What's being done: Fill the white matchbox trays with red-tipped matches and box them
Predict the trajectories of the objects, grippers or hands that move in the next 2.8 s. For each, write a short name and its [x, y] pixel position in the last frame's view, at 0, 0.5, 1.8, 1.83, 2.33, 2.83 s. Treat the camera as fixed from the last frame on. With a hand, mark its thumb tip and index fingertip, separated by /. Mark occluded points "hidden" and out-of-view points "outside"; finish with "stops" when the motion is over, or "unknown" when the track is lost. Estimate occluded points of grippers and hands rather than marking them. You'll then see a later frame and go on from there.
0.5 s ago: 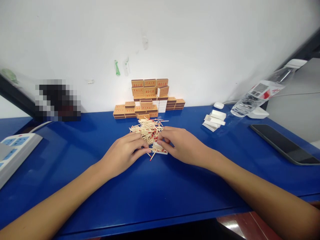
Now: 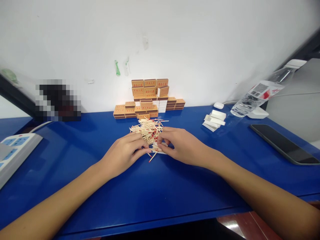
left hand: [151, 150]/[146, 152] [150, 151]/[147, 151] [159, 143]/[158, 142] [158, 143]/[157, 142] [155, 147]/[155, 146] [159, 154]/[159, 152]
right hand: [161, 146]/[161, 149] [160, 154]/[158, 157] [166, 132]/[168, 136] stops

